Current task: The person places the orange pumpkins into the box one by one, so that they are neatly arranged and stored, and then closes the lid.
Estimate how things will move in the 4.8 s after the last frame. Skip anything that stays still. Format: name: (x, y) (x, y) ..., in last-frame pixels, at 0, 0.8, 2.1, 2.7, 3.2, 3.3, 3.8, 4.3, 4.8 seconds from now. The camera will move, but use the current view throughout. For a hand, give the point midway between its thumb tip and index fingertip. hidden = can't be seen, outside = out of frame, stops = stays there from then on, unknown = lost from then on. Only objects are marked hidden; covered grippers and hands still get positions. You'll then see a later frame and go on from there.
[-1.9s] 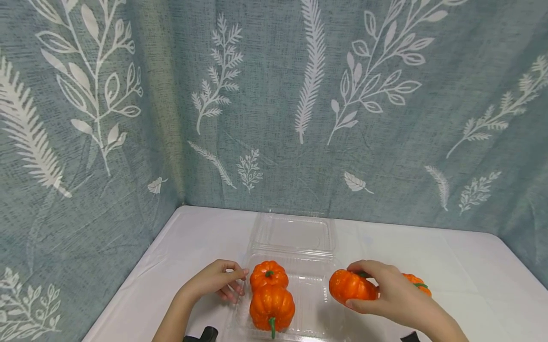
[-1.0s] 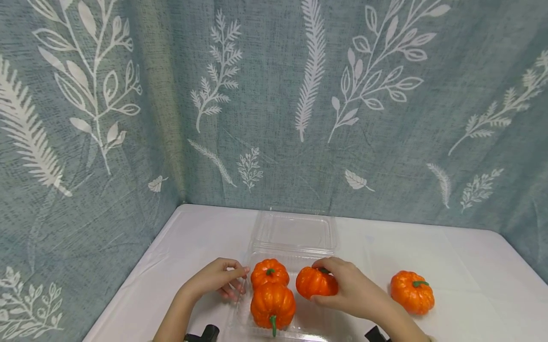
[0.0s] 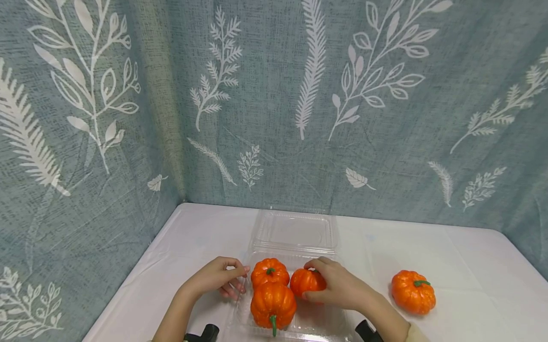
right hand: (291, 280) (292, 270) (298, 272) (297, 271) (298, 266) (298, 265) (299, 263) (303, 269) (306, 275)

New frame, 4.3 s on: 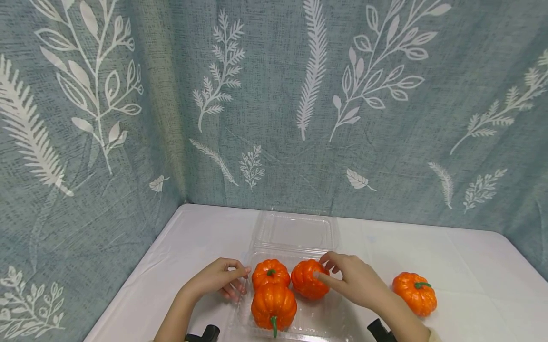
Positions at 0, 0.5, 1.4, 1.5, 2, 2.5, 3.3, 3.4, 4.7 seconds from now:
right hand: (304, 268) (306, 274) (327, 277) (333, 279) (353, 281) (371, 284) (376, 286) (376, 286) (381, 290)

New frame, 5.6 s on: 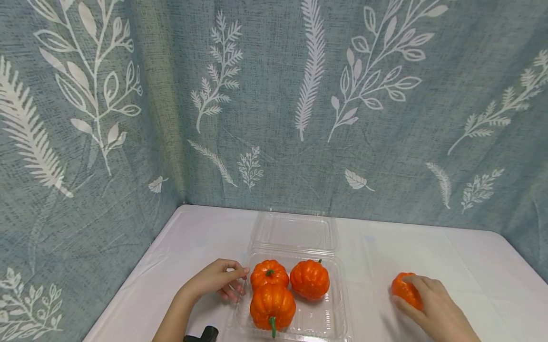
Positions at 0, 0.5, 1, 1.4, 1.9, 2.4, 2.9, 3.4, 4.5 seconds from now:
right hand: (381, 288) (384, 286) (384, 287) (383, 286) (388, 283) (389, 282) (390, 281) stops

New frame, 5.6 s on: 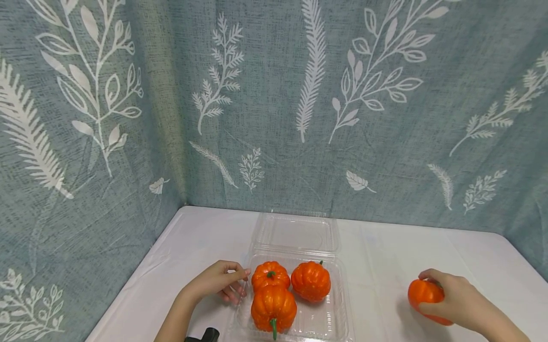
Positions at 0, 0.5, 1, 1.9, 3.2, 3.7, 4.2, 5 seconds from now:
small orange pumpkin: (429, 300) (436, 303) (418, 306) (389, 302) (344, 300) (326, 303) (322, 306) (319, 307)
right hand: (401, 288) (408, 289) (392, 294) (363, 295) (321, 294) (305, 297) (301, 298) (298, 299)

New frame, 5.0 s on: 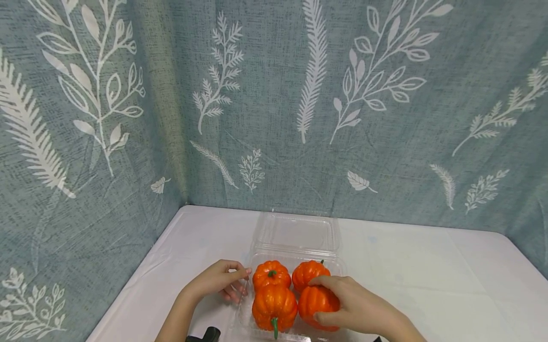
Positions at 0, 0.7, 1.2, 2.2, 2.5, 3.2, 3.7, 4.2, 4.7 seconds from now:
left hand: (241, 272) (240, 273) (240, 273) (240, 273) (240, 273) (240, 273) (240, 275) (236, 267) (233, 233)
right hand: (299, 299) (298, 301) (296, 306) (298, 307) (297, 307) (298, 305) (300, 299) (312, 271) (330, 239)

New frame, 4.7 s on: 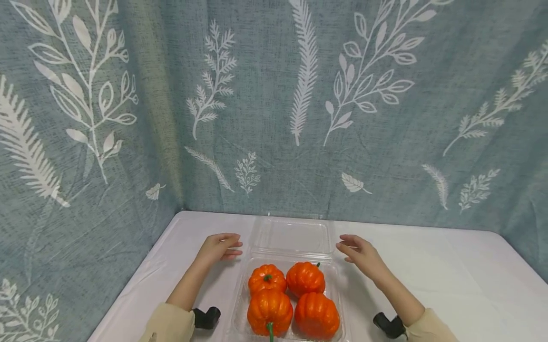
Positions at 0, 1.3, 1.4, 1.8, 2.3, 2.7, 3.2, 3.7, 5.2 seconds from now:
clear plastic box's hinged lid: (292, 237) (294, 217) (294, 216) (294, 214) (293, 221) (293, 230) (294, 252) (294, 273) (292, 293)
left hand: (230, 236) (241, 226) (240, 226) (238, 229) (236, 235) (232, 241) (227, 252) (230, 272) (227, 326)
right hand: (325, 240) (327, 229) (327, 229) (330, 228) (334, 231) (336, 237) (340, 249) (336, 271) (336, 325)

